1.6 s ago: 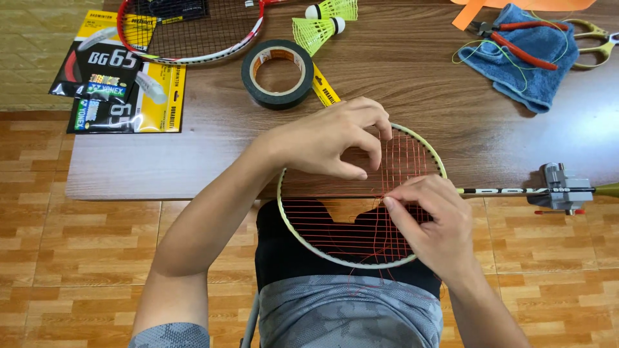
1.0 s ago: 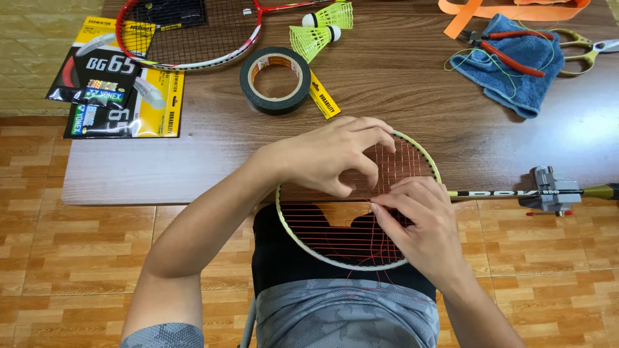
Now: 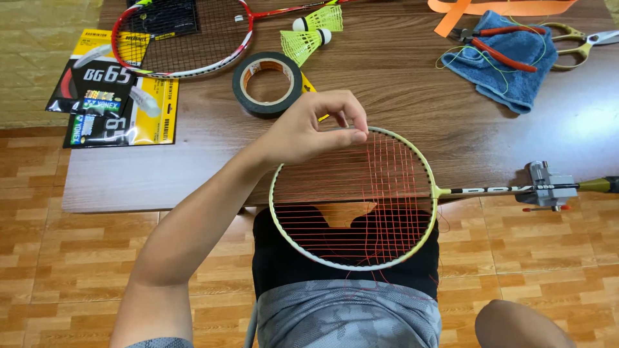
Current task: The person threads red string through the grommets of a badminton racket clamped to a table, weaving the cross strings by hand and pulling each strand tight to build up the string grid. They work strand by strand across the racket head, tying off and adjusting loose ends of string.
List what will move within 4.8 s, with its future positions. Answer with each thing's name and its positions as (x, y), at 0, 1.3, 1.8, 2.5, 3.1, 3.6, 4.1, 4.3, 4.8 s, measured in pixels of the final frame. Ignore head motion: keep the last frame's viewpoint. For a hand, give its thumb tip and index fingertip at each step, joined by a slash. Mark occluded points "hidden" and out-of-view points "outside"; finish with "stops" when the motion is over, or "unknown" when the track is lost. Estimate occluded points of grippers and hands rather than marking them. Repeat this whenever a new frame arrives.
red racket string: (369, 169) (369, 188) (363, 187) (371, 113) (366, 171) (362, 177) (369, 160) (368, 136) (372, 145)
left hand: (363, 144)/(362, 136) (344, 179)/(351, 173) (349, 187)/(354, 183) (363, 98)/(358, 93) (347, 150)/(349, 144) (339, 174)/(350, 169) (356, 166)/(351, 162) (365, 127)/(363, 121) (359, 139)/(356, 134)
right hand: (451, 233)/(464, 208) (371, 194)/(376, 191) (366, 193)/(373, 192) (386, 103)/(379, 103) (371, 174)/(373, 171) (366, 182)/(369, 179) (373, 165)/(379, 153) (377, 142)/(377, 133) (389, 144)/(390, 140)

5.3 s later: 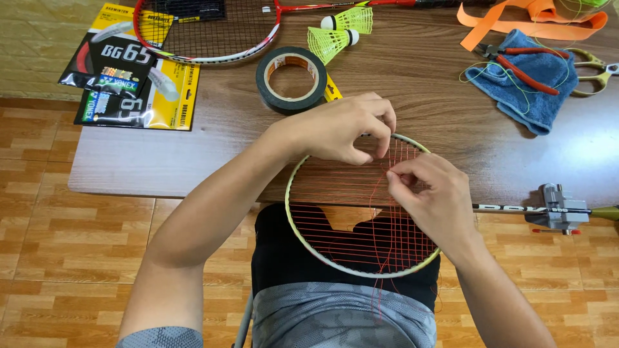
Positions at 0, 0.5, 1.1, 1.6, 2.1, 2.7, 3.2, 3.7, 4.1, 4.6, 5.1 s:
red racket string: (386, 172) (384, 172) (398, 133) (395, 146) (392, 157) (386, 161) (383, 161) (383, 160) (392, 128) (393, 138) (390, 152)
left hand: (366, 163)/(372, 157) (373, 170)/(377, 168) (395, 116)/(391, 110) (379, 157)/(375, 149) (367, 160)/(364, 156) (370, 158)/(369, 155) (371, 159)/(377, 158) (374, 157)/(371, 155) (395, 115)/(395, 109) (388, 120)/(385, 113) (388, 120)/(390, 128)
right hand: (392, 175)/(396, 174) (387, 175)/(391, 174) (404, 140)/(401, 125) (422, 129)/(421, 125) (406, 156)/(406, 153) (390, 163)/(392, 157) (388, 165)/(392, 161) (389, 165)/(393, 162) (395, 129)/(392, 122) (402, 137)/(402, 134) (396, 154)/(402, 150)

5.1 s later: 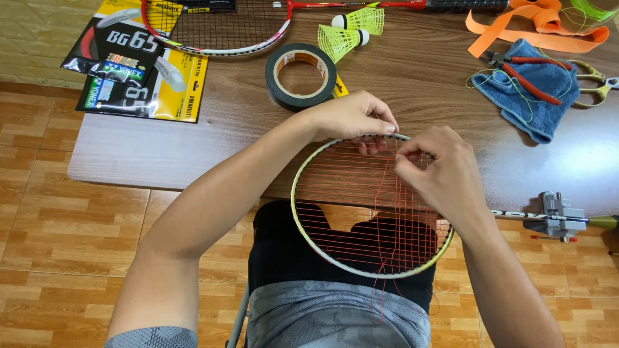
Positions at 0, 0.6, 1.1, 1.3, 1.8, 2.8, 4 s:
left hand: (393, 126)/(395, 134) (387, 150)/(401, 132) (387, 147)/(403, 125) (387, 148)/(403, 121) (385, 148)/(403, 119) (387, 142)/(403, 120) (391, 143)/(406, 117)

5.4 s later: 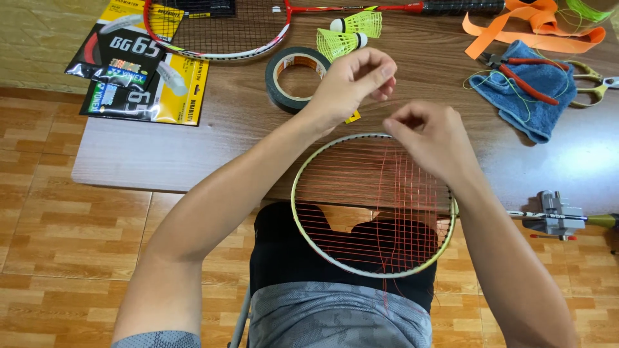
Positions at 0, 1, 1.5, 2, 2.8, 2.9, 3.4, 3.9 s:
red racket string: (386, 126) (378, 128) (394, 106) (384, 125) (401, 117) (395, 115) (376, 131) (396, 115)
left hand: (391, 70)/(393, 75) (363, 44)/(370, 45) outside outside/(318, 6) (365, 138)/(352, 133) (365, 137)/(351, 136) (366, 137)/(352, 143) (365, 136)/(351, 142)
right hand: (390, 125)/(390, 121) (382, 134)/(377, 133) (405, 127)/(405, 131) (470, 97)/(469, 77) (548, 38)/(546, 43) (490, 77)/(489, 83) (381, 132)/(376, 136) (485, 70)/(482, 64)

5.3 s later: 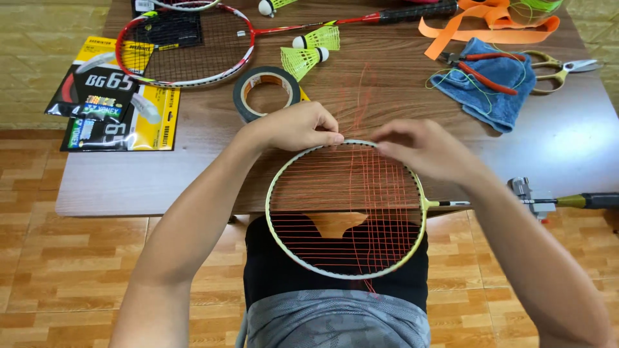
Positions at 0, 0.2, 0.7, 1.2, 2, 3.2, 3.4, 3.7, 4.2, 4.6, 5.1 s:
red racket string: (360, 116) (355, 133) (377, 116) (361, 122) (364, 115) (352, 121) (352, 120) (354, 120) (353, 121) (361, 119) (367, 112)
left hand: (341, 142)/(333, 149) (341, 141)/(333, 149) (342, 141)/(333, 148) (341, 141)/(333, 148) (341, 141)/(330, 147) (339, 136)/(328, 144) (339, 135)/(329, 142) (340, 135)/(330, 142) (340, 137)/(331, 143) (343, 136)/(332, 143) (341, 117)/(332, 122)
right hand: (381, 151)/(374, 141) (356, 136)/(355, 140) (560, 32)/(553, 40) (362, 138)/(362, 131) (423, 132)/(441, 109) (358, 107)/(356, 115) (357, 105)/(356, 114) (359, 104)/(359, 113) (358, 106)/(359, 115) (374, 93)/(377, 103) (481, 58)/(478, 65)

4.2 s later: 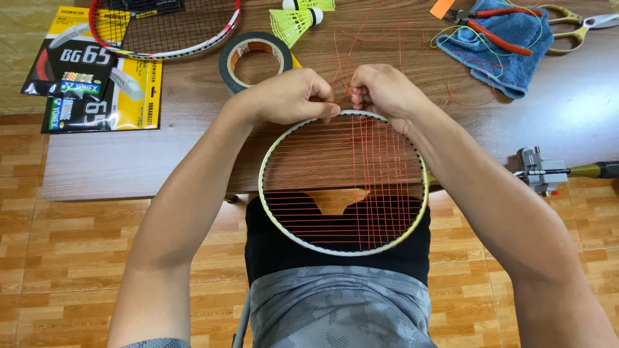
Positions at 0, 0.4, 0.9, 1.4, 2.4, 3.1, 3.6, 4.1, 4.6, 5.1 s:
red racket string: (350, 97) (359, 94) (364, 86) (348, 79) (379, 40) (349, 54) (381, 65) (382, 55) (377, 89) (347, 80)
left hand: (336, 114)/(326, 121) (339, 113)/(327, 121) (336, 91)/(327, 97) (332, 70)/(330, 78) outside/(277, 7) (320, 57)/(319, 57) (326, 79)/(320, 81) (322, 70)/(315, 72) (345, 77)/(328, 53) (341, 91)/(329, 84)
right hand: (355, 79)/(356, 89) (372, 64)/(375, 75) (489, 20)/(487, 28) (360, 90)/(360, 81) outside (381, 48)/(373, 36) outside outside (405, 64)/(417, 90) (357, 77)/(358, 84)

